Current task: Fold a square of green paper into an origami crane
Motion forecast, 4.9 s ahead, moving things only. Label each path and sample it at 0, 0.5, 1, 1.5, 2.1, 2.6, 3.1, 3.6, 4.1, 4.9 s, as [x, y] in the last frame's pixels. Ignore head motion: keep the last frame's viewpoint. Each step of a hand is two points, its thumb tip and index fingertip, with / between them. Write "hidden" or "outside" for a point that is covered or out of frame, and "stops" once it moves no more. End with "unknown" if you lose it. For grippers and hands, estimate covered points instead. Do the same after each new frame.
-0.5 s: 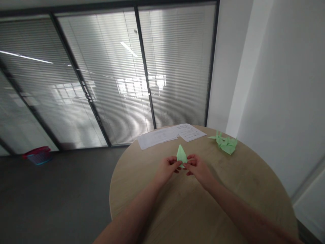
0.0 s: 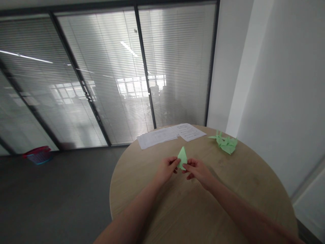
partly folded green paper crane: [182, 159] [180, 163] [179, 170] [179, 171] [186, 155] [185, 156] [184, 155] [184, 156] [184, 161] [181, 154]
left hand: [182, 160]/[182, 166] [183, 162]/[182, 165] [183, 162]/[182, 167] [179, 156]/[178, 160] [183, 162]/[182, 154] [185, 165]/[184, 160] [183, 163]/[182, 161] [180, 162]/[182, 161] [184, 162]/[179, 161] [181, 161]/[183, 160]
right hand: [182, 165]/[184, 166] [180, 167]/[182, 170] [178, 172]/[182, 179] [178, 172]/[182, 179] [186, 158]/[183, 161] [188, 156]/[183, 161] [184, 161]/[185, 148] [188, 158]/[182, 160] [184, 163]/[187, 163] [183, 163]/[182, 161]

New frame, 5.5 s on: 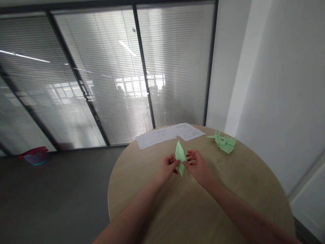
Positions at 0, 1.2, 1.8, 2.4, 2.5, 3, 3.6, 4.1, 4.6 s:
partly folded green paper crane: [180, 158] [181, 159] [182, 158] [181, 161] [181, 160] [183, 162] [182, 159] [184, 160] [182, 169]
left hand: [183, 161]/[183, 157] [181, 160]/[178, 157] [180, 159]/[180, 162] [181, 158]/[181, 163] [180, 158]/[180, 163] [183, 161]/[183, 163] [181, 158]/[179, 161] [185, 163]/[184, 164] [176, 156]/[178, 155]
right hand: [184, 162]/[186, 154] [184, 161]/[182, 160] [184, 160]/[182, 153] [184, 159]/[181, 164] [183, 160]/[181, 165] [183, 162]/[185, 169] [183, 162]/[180, 162] [183, 161]/[183, 164] [180, 166]/[179, 168]

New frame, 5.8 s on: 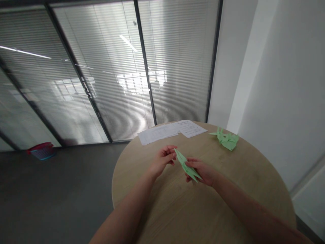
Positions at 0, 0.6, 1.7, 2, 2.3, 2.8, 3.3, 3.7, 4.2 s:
left hand: [177, 154]/[177, 149] [179, 157]/[178, 146] [176, 153]/[174, 153] [176, 152]/[176, 151] [176, 152]/[174, 152] [173, 147]/[173, 144] [178, 152]/[176, 156] [182, 157]/[181, 157] [181, 158]/[179, 158]

